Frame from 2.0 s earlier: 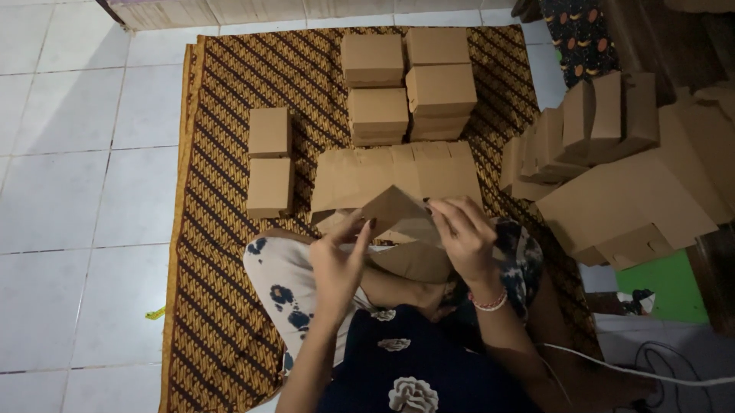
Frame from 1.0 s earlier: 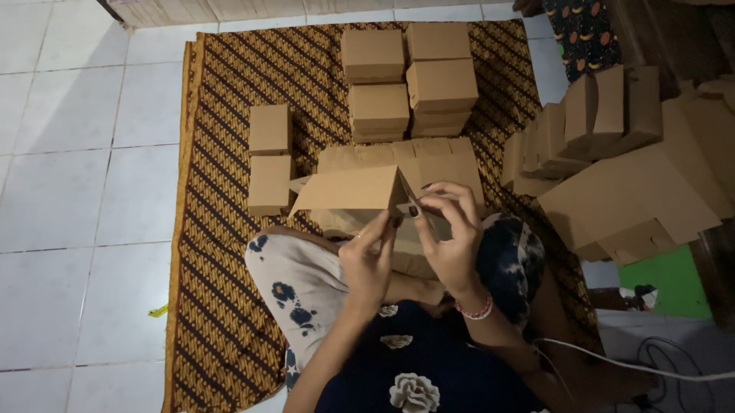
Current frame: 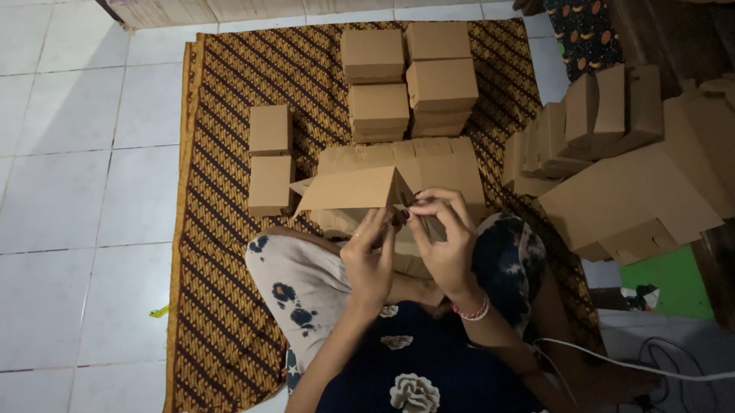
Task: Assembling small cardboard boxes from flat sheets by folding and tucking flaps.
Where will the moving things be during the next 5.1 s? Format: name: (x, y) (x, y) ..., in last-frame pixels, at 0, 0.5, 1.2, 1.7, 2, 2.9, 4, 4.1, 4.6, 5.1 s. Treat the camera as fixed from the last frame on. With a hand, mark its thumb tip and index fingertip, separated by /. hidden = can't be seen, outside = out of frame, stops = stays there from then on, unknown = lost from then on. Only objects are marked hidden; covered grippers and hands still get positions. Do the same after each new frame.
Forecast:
brown cardboard box blank with scalloped flap: (367, 204) (367, 207) (376, 209) (414, 197) (423, 197) (376, 204) (404, 223) (404, 221) (404, 220) (386, 225)
left hand: (391, 224)/(383, 200) (399, 224)/(389, 200) (404, 227)/(400, 207) (354, 207)/(369, 201) (375, 214)/(390, 214) (411, 244)/(410, 234) (429, 233)/(415, 233) (427, 229)/(422, 229) (423, 221)/(428, 220) (412, 223)/(418, 213)
right hand: (408, 209)/(410, 211) (407, 208)/(402, 211) (426, 198)/(426, 203) (497, 178)/(495, 184) (504, 190)/(506, 194) (429, 249)/(433, 239) (443, 206)/(435, 205) (443, 207)/(436, 207) stops

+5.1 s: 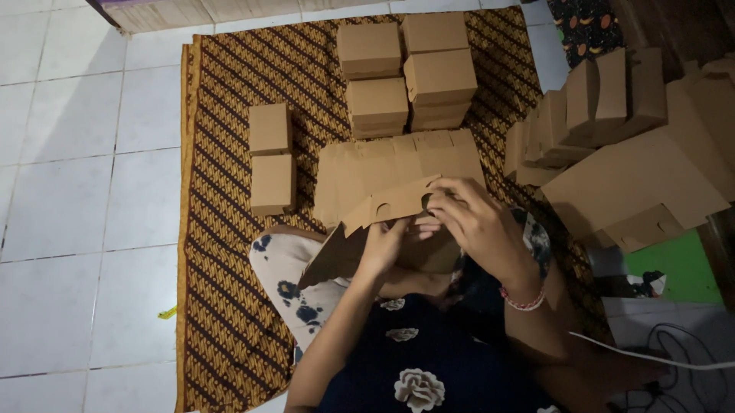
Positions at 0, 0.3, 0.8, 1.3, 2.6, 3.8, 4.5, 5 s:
brown cardboard box blank with scalloped flap: (385, 220) (383, 219) (375, 220) (374, 218) (376, 215) (399, 213) (405, 210) (402, 202)
left hand: (410, 218)/(417, 207) (430, 209)/(435, 223) (425, 213)/(430, 218) (415, 214)/(421, 211) (415, 214)/(425, 214) (383, 214)/(391, 209) (382, 209)/(391, 206) (386, 209)/(381, 202)
right hand: (436, 204)/(433, 199) (438, 201)/(434, 198) (436, 197)/(434, 197) (432, 199)/(431, 199) (422, 213)/(412, 192) (437, 200)/(434, 200) (444, 195)/(440, 198) (439, 191)/(436, 193)

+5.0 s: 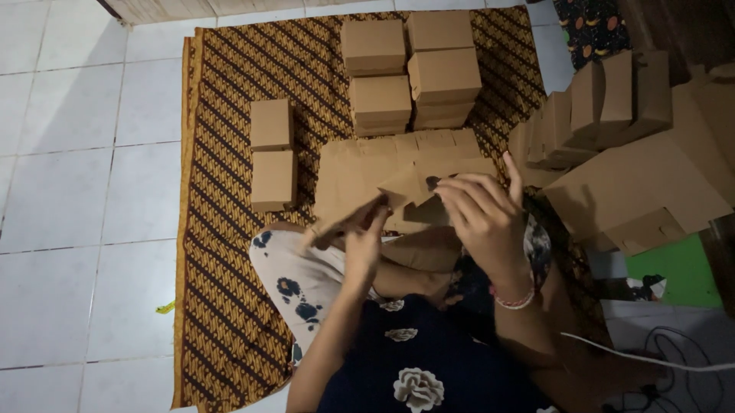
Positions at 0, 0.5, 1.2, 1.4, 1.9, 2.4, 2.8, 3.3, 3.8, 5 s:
brown cardboard box blank with scalloped flap: (404, 201) (387, 212) (387, 213) (387, 213) (380, 213) (381, 213) (384, 213) (377, 194) (371, 192) (393, 198)
left hand: (388, 207)/(383, 199) (395, 223)/(396, 210) (391, 235)/(391, 216) (384, 233)/(385, 213) (391, 233)/(394, 212) (388, 227)/(398, 207) (397, 220)/(410, 203) (385, 199)/(372, 195) (341, 196)/(338, 194) (332, 206)/(344, 201)
right hand: (442, 190)/(439, 192) (420, 193)/(418, 191) (416, 194)/(415, 191) (416, 195)/(414, 192) (408, 196)/(404, 196) (408, 193)/(408, 195) (403, 190)/(404, 192) (391, 206)/(386, 202) (475, 184)/(470, 166) (433, 187)/(437, 162)

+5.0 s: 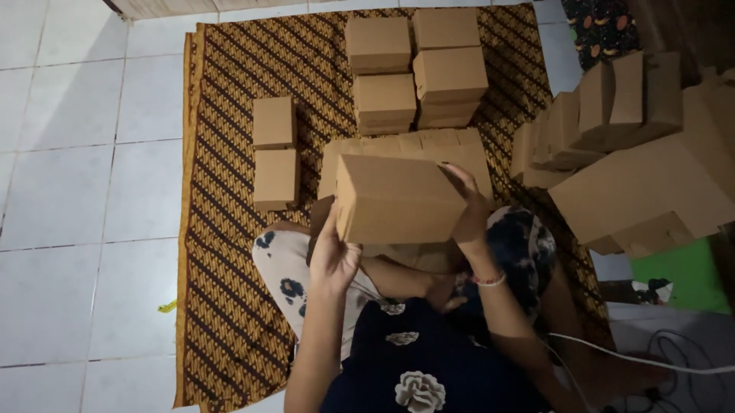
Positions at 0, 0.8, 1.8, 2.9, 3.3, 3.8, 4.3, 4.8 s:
brown cardboard box blank with scalloped flap: (396, 201) (410, 198) (406, 213) (400, 209) (394, 205) (390, 203) (391, 205) (402, 209)
left hand: (335, 208)/(347, 202) (338, 219)/(346, 227) (398, 242)/(386, 217) (360, 211)/(378, 217) (370, 210)/(386, 212) (411, 224)/(386, 192) (418, 224)/(396, 197) (410, 219)/(418, 227)
right hand: (437, 190)/(441, 164) (483, 189)/(488, 169) (440, 189)/(448, 178) (418, 220)/(426, 212) (421, 206)/(421, 192) (419, 206)/(417, 204) (423, 201)/(418, 199) (429, 204)/(424, 202)

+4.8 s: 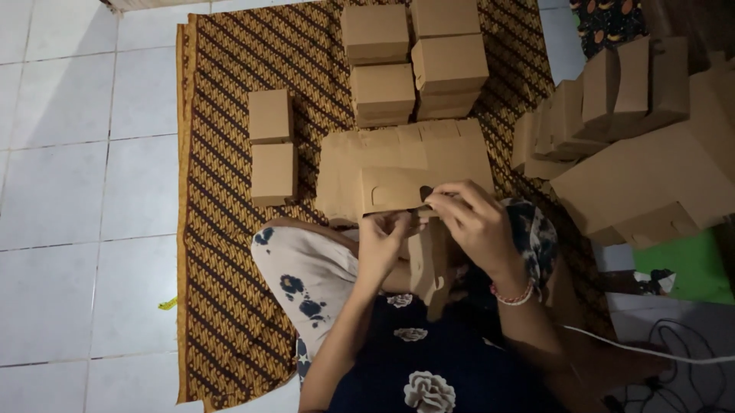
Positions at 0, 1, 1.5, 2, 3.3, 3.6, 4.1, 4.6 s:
brown cardboard box blank with scalloped flap: (404, 204) (404, 203) (397, 201) (386, 192) (371, 193) (377, 196) (403, 196) (410, 213)
left hand: (413, 214)/(421, 222) (414, 206)/(412, 203) (410, 217)/(385, 189) (401, 205)/(391, 193) (372, 183)/(369, 183) (380, 199)/(357, 187) (415, 210)/(417, 204) (435, 213)/(440, 209)
right hand: (433, 199)/(428, 196) (430, 198)/(423, 194) (431, 197)/(424, 195) (434, 200)/(422, 197) (427, 218)/(433, 222) (430, 205)/(433, 210) (438, 189)/(441, 195) (445, 195)/(451, 197)

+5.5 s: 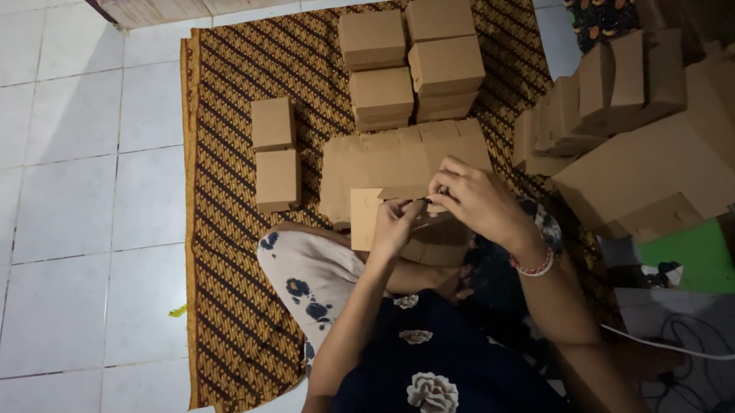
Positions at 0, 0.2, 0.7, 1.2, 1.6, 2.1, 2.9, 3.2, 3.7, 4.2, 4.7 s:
brown cardboard box blank with scalloped flap: (404, 218) (403, 218) (401, 214) (401, 211) (400, 209) (398, 208) (384, 195) (383, 193) (397, 192) (414, 194) (410, 205)
left hand: (429, 202)/(433, 213) (424, 204)/(427, 212) (417, 203)/(419, 207) (416, 202)/(419, 205) (417, 204)/(418, 204) (419, 205)/(418, 203) (412, 193)/(397, 196) (410, 195)/(405, 209) (375, 191)/(365, 202) (352, 199)/(351, 202) (332, 195)/(336, 186)
right hand: (434, 200)/(440, 193) (432, 201)/(439, 192) (420, 196)/(435, 191) (422, 198)/(429, 190) (414, 199)/(430, 187) (425, 194)/(436, 189) (429, 195)/(428, 198) (426, 201)/(417, 200) (498, 163)/(493, 139) (468, 172)/(466, 154) (466, 168)/(469, 166)

